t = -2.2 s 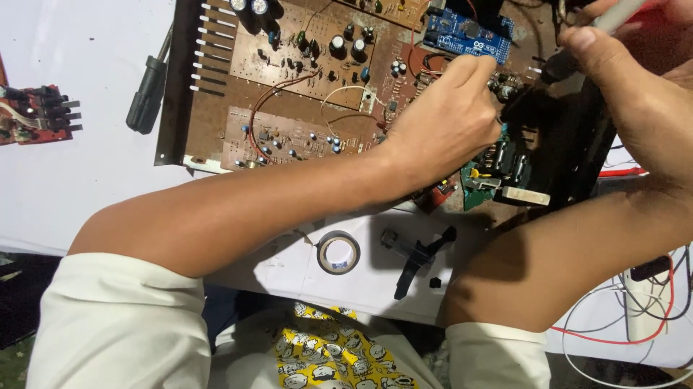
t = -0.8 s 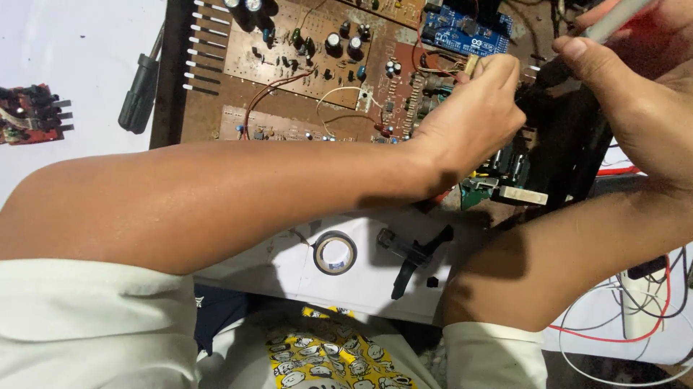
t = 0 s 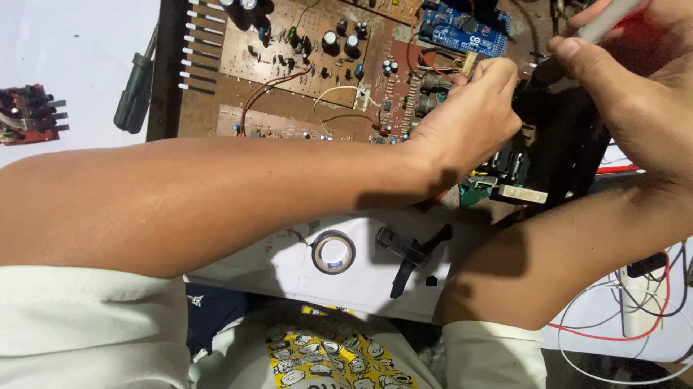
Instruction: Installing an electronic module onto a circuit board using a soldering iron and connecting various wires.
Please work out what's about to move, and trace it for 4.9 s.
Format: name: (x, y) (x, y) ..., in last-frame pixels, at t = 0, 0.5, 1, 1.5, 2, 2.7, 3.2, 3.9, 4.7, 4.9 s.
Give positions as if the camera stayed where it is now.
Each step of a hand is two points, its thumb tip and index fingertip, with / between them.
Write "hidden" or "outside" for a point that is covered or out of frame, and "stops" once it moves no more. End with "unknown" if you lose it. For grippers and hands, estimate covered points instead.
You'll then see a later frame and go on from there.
right hand: (558, 39)/(582, 21) (553, 46)/(578, 30) (551, 50)/(575, 37) (554, 55)/(582, 34) (555, 54)/(580, 32) (557, 55)/(584, 32) (561, 54)/(585, 33) (560, 55)/(583, 35) (556, 54)/(579, 36) (553, 54)/(577, 36)

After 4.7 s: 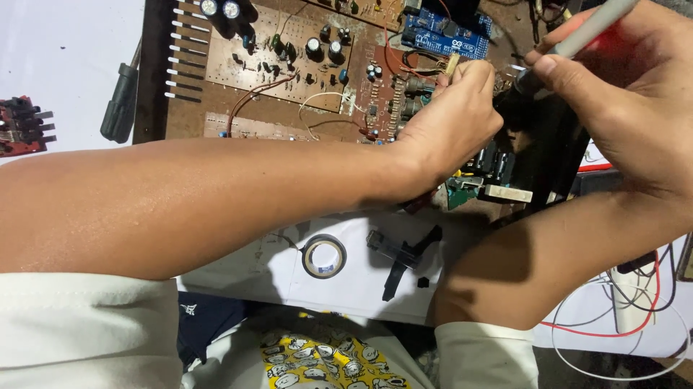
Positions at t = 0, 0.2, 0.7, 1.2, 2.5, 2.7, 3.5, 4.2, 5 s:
right hand: (533, 56)/(554, 38) (530, 56)/(552, 38) (533, 57)/(551, 35) (534, 57)/(550, 34) (538, 60)/(555, 37) (537, 58)/(558, 37) (540, 59)/(563, 36) (551, 56)/(576, 30) (547, 58)/(572, 33)

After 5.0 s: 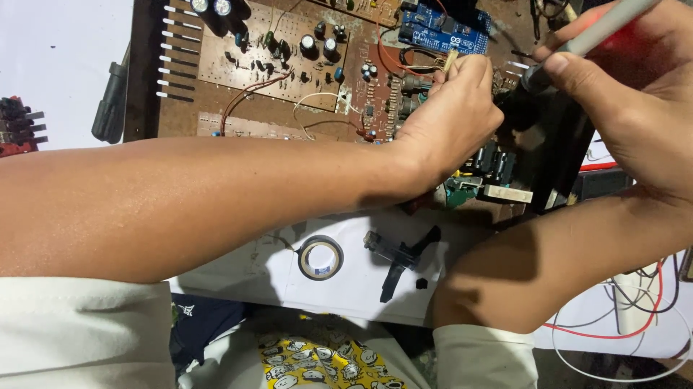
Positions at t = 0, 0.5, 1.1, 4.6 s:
grey soldering iron: (570, 50) (567, 52) (570, 51) (570, 10)
left hand: (454, 93)/(436, 113) (452, 92)/(436, 112) (469, 89)/(458, 117) (305, 277)/(307, 260)
right hand: (547, 56)/(574, 30) (545, 58)/(566, 34) (547, 56)/(570, 31) (533, 23)/outside

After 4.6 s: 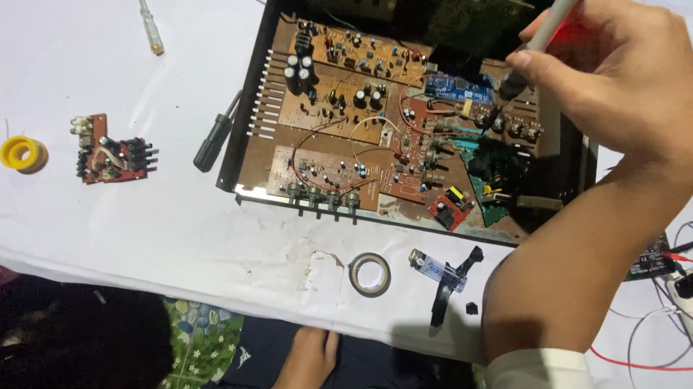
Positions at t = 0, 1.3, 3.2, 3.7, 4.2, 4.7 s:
grey soldering iron: (536, 45) (506, 16) (512, 16) (513, 14) (513, 15) (525, 10)
right hand: (513, 57)/(529, 39) (495, 26)/(505, 19) (499, 30)/(498, 18) (501, 29)/(503, 17) (502, 30)/(502, 18) (505, 27)/(510, 12)

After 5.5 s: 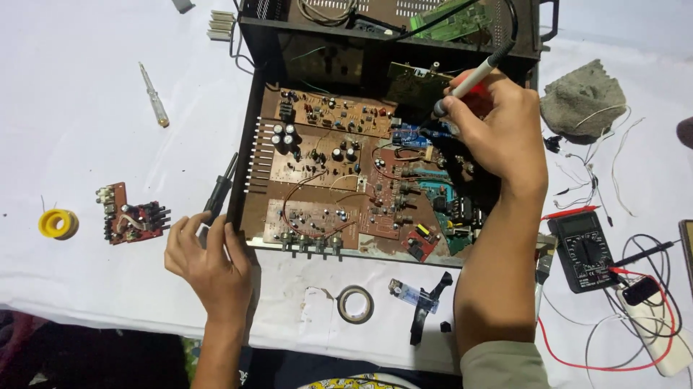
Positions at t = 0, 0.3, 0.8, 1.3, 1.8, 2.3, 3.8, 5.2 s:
left hand: (225, 227)/(228, 221) (226, 228)/(228, 225) (221, 232)/(227, 227) (221, 231)/(228, 231) stops

